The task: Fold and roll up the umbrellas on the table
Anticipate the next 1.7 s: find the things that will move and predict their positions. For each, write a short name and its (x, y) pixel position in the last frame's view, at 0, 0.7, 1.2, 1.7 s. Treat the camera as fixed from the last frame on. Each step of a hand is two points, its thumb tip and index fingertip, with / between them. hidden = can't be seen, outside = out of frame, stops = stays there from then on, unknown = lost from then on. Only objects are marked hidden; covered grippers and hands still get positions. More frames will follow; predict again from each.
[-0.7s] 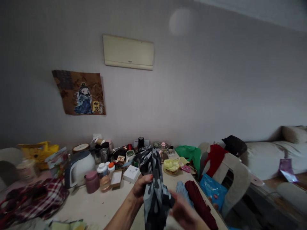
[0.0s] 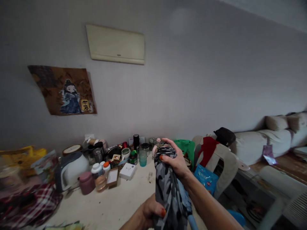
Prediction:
gray camouflage umbrella: (169, 188) (170, 183) (170, 175) (168, 169)
left hand: (167, 212)/(178, 199) (174, 208)/(173, 189) (173, 202)/(168, 180) (170, 199)/(169, 189)
right hand: (162, 156)/(162, 140) (167, 157)/(168, 154) (169, 154)/(174, 151) (171, 154)/(174, 152)

